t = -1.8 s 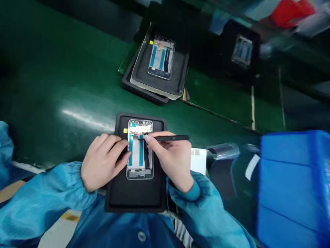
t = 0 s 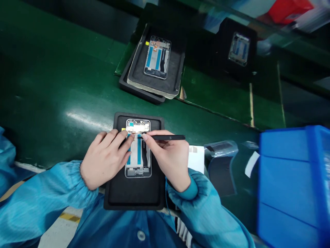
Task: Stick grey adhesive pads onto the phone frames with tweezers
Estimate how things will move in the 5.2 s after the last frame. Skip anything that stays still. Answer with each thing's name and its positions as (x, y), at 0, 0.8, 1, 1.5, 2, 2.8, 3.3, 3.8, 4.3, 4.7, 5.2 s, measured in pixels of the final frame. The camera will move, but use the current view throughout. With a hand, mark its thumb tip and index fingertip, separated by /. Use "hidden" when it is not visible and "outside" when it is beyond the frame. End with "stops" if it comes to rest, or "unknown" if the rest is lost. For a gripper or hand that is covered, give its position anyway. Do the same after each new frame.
black tweezers: (161, 137) (257, 207) (289, 229) (308, 233) outside outside outside (228, 165) (161, 126) stops
black adhesive sheet on clear film: (222, 170) (222, 170) (222, 170) (222, 170) (238, 186) (238, 185) (222, 178) (228, 161) stops
left hand: (129, 150)/(134, 135) (127, 155)/(132, 141) (127, 156)/(133, 140) (212, 172)/(210, 157) (252, 180)/(244, 173) (259, 189)/(245, 182) (241, 175)/(232, 168) (146, 140)/(147, 129) (127, 141)/(131, 131) stops
right hand: (144, 135)/(146, 134) (225, 189)/(228, 188) (253, 203)/(251, 202) (283, 216)/(277, 209) (312, 219)/(316, 215) (292, 214)/(316, 223) (290, 206)/(308, 211) (204, 159)/(201, 159) (143, 125)/(144, 127) stops

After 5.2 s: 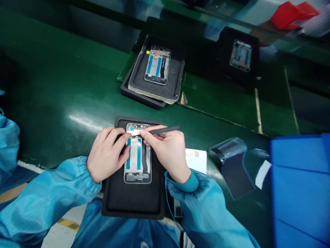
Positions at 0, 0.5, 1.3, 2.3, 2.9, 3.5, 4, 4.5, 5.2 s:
black tweezers: (159, 131) (157, 131) (227, 196) hidden outside outside (263, 236) (250, 187) (243, 186)
black tray with phone frame: (135, 167) (135, 167) (112, 161) (69, 112) stops
black tray with phone frame: (239, 58) (239, 58) (239, 58) (257, 54) (250, 102) (168, 188) (139, 179) (151, 198) (151, 198)
black tray with phone frame: hidden hidden hidden hidden (251, 124) (175, 228) (142, 173) (154, 126) (154, 126)
white sheet of grey pads: (195, 163) (195, 163) (195, 163) (195, 163) (195, 163) (195, 163) (195, 163) (195, 163) (197, 200)
left hand: (127, 144)/(131, 135) (127, 145)/(133, 136) (97, 131)/(92, 135) (249, 90)/(239, 81) (218, 132)/(201, 123) (134, 155)/(139, 128) (143, 131)/(149, 120) (201, 164)/(199, 158) (200, 161)/(198, 163)
right hand: (140, 130)/(142, 132) (140, 131)/(142, 133) (202, 183)/(200, 180) unknown

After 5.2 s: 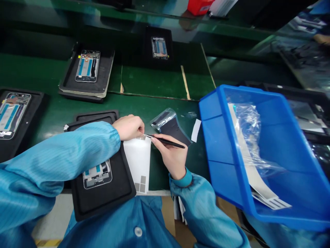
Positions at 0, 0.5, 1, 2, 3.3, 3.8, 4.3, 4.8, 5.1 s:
black tweezers: (165, 141) (165, 141) (166, 141) (166, 140) (161, 139) (162, 139) (166, 137) (105, 137) (105, 137)
white sheet of grey pads: (138, 163) (138, 163) (138, 163) (138, 162) (137, 162) (136, 163) (113, 143) stops
small grey adhesive pad: (143, 138) (143, 138) (143, 138) (143, 138) (141, 135) (141, 135) (138, 137) (85, 144) (87, 144)
left hand: (140, 134)/(141, 136) (140, 133)/(141, 137) (140, 133)/(141, 136) (140, 132)/(141, 135) (133, 130)/(136, 133) (132, 130)/(136, 133) (123, 124)/(130, 119) (78, 153)/(81, 144) (79, 153)/(82, 143)
right hand: (152, 138)/(154, 135) (152, 138)/(154, 135) (152, 139)/(154, 136) (153, 137)/(155, 135) (149, 137)/(151, 133) (149, 136)/(151, 133) (149, 134)/(150, 134) (90, 140)/(94, 140) (91, 139)/(94, 140)

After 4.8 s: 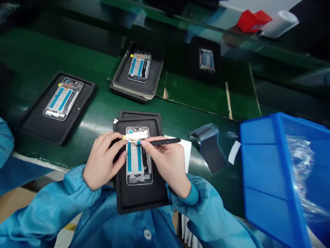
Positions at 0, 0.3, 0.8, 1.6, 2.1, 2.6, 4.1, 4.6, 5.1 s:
black tweezers: (160, 142) (159, 142) (158, 142) (193, 160) (270, 185) (291, 180) (291, 178) (161, 135) (158, 136)
black adhesive sheet on clear film: (210, 148) (210, 148) (210, 148) (210, 148) (210, 148) (216, 154) (203, 156) stops
left hand: (124, 150)/(128, 142) (124, 151)/(128, 141) (124, 151)/(128, 141) (126, 153)/(136, 145) (180, 157)/(179, 149) (218, 142)/(220, 137) (211, 141)/(213, 128) (127, 146)/(132, 137) (126, 146)/(131, 137)
right hand: (142, 141)/(144, 142) (142, 140)/(143, 141) (141, 140)/(143, 141) (171, 154)/(174, 153) (245, 171)/(245, 167) (267, 164)/(266, 161) (257, 161)/(258, 160) (144, 133)/(145, 135) (141, 134)/(143, 135)

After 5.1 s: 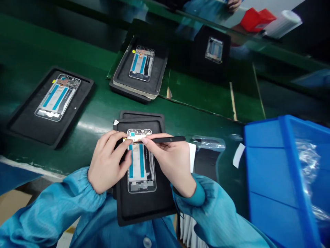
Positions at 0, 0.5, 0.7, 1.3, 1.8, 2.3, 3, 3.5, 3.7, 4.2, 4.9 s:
black tweezers: (163, 140) (163, 140) (162, 140) (167, 143) (183, 158) (206, 182) (211, 204) (221, 195) (246, 199) (287, 186) (272, 178)
black tray with phone frame: (144, 172) (144, 172) (144, 172) (144, 172) (144, 172) (143, 170) (47, 95) (69, 105) (76, 108) stops
black adhesive sheet on clear film: (207, 158) (207, 158) (207, 158) (207, 158) (207, 158) (207, 158) (207, 158) (207, 158) (207, 158) (204, 165) (208, 165)
left hand: (127, 151)/(133, 141) (127, 151)/(133, 141) (127, 151)/(132, 141) (131, 154)/(136, 142) (130, 159)/(136, 148) (119, 159)/(115, 145) (33, 82)/(27, 78) unknown
right hand: (144, 137)/(145, 139) (144, 138)/(145, 139) (143, 138)/(145, 139) (149, 139)/(150, 138) (162, 153)/(164, 151) (179, 170)/(179, 166) (186, 199)/(182, 191) (198, 190)/(198, 182) (217, 187)/(221, 181) (262, 171)/(263, 168) (249, 165)/(250, 162)

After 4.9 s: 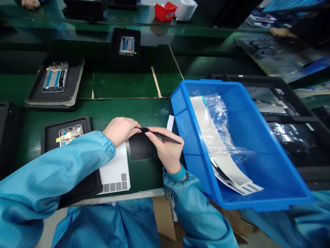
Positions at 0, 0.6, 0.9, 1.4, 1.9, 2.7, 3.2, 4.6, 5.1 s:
black tweezers: (162, 136) (161, 135) (164, 132) (90, 133) (81, 125) (79, 125) (81, 126) (143, 179) (150, 180)
left hand: (139, 129)/(140, 129) (139, 129)/(139, 129) (137, 129)/(136, 124) (52, 145)/(55, 137) (63, 149)/(67, 137) (63, 149)/(67, 137) (64, 149)/(70, 136) (117, 172)/(125, 163) (113, 174)/(122, 163)
right hand: (147, 132)/(149, 129) (147, 131)/(149, 129) (150, 127)/(153, 126) (76, 136)/(80, 136) (66, 129)/(72, 131) (64, 130)/(73, 131) (67, 130)/(74, 131) (130, 176)/(129, 174) (134, 177)/(134, 174)

